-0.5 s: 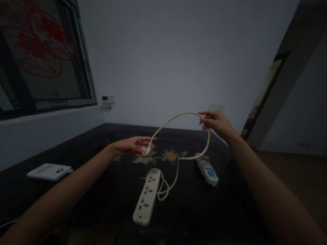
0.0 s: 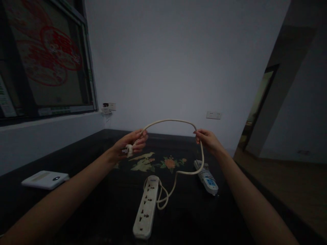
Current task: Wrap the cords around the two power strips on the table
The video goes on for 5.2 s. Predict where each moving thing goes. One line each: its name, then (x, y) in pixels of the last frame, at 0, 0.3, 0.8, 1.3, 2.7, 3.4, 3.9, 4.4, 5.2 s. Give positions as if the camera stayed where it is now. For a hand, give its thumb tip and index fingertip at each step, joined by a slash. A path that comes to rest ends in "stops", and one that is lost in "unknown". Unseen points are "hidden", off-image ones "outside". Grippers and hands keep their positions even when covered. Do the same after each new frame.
left hand: (142, 137)/(143, 137) (134, 137)/(140, 137) (122, 97)/(124, 93) (106, 109)/(111, 104) (114, 135)/(113, 135) (129, 136)/(128, 136) (133, 124)/(135, 127) (176, 153)/(183, 141) (169, 179)/(173, 177)
right hand: (195, 133)/(194, 134) (203, 132)/(196, 134) (173, 186)/(168, 179) (175, 174)/(177, 176) (182, 182)/(184, 181) (187, 179)/(185, 178) (193, 197)/(193, 196) unknown

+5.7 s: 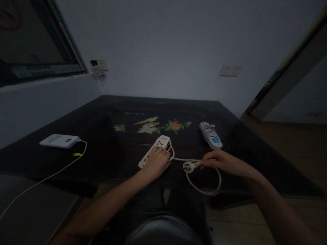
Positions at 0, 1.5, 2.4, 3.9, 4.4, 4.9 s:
left hand: (170, 164)/(169, 160) (167, 157)/(171, 149) (159, 143)/(157, 138) (127, 118)/(124, 109) (135, 141)/(134, 139) (166, 160)/(169, 153)
right hand: (201, 163)/(202, 169) (174, 158)/(172, 156) (162, 158)/(160, 141) (163, 161)/(157, 144) (182, 148)/(176, 143) (175, 150)/(171, 143)

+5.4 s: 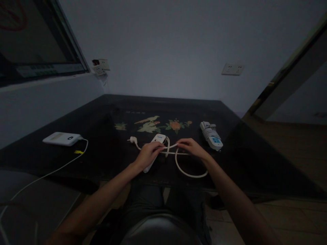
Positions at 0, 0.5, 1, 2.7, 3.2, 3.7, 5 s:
cream Philips power strip with cord: (155, 147) (152, 151) (148, 151) (150, 146) (147, 149) (165, 126) (159, 157)
left hand: (164, 149)/(166, 149) (156, 144)/(159, 143) (153, 138)/(154, 138) unknown
right hand: (177, 145)/(176, 146) (168, 146)/(170, 152) (160, 154)/(158, 135) (175, 150)/(172, 142) (158, 152)/(150, 140) (171, 137)/(167, 123) (167, 159)/(159, 145)

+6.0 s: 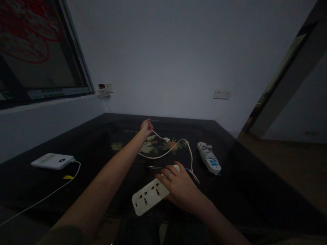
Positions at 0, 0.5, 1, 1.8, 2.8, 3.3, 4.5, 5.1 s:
cream Philips power strip with cord: (156, 191) (151, 190) (146, 178) (162, 156) (157, 155) (158, 153) (161, 163) (156, 151)
left hand: (152, 120)/(152, 119) (161, 131)/(160, 130) unknown
right hand: (163, 194)/(155, 177) (158, 194)/(151, 175) (152, 184)/(149, 167) (178, 153)/(175, 149) (188, 150)/(183, 150) (184, 152)/(180, 150) (205, 135)/(204, 147) (179, 134)/(174, 138)

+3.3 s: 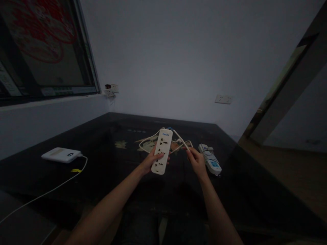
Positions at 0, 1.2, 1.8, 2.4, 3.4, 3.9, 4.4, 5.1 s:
cream Philips power strip with cord: (162, 151) (164, 160) (161, 148) (165, 151) (177, 186) (207, 159) (196, 131) (226, 119)
left hand: (164, 155)/(164, 144) (164, 164)/(168, 156) (165, 150)/(162, 141) (161, 148)/(166, 146) (168, 174)/(189, 193) (193, 159)/(202, 148) (193, 129)/(196, 124) (189, 124)/(193, 126)
right hand: (187, 151)/(182, 149) (207, 135)/(206, 147) (183, 133)/(179, 137) (161, 160)/(161, 161) (186, 127)/(184, 137) (181, 106)/(171, 108) (204, 119)/(189, 110) (224, 111)/(216, 103)

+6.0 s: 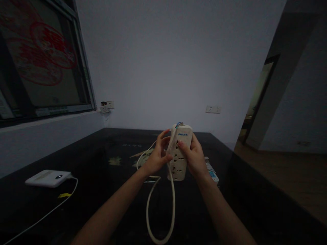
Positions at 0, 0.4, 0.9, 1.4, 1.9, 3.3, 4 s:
cream Philips power strip with cord: (179, 152) (172, 156) (166, 153) (161, 162) (160, 164) (153, 176) (154, 183)
left hand: (172, 158)/(170, 134) (169, 146)/(174, 138) (167, 146)/(165, 140) (162, 150)/(163, 150) (157, 152)/(160, 151) (150, 153)/(162, 158) (154, 158)/(165, 169)
right hand: (178, 141)/(179, 132) (172, 143)/(176, 134) (167, 174)/(168, 171) (176, 169)/(175, 173) (172, 179)/(166, 177) (183, 164)/(185, 168) (186, 163)/(188, 166)

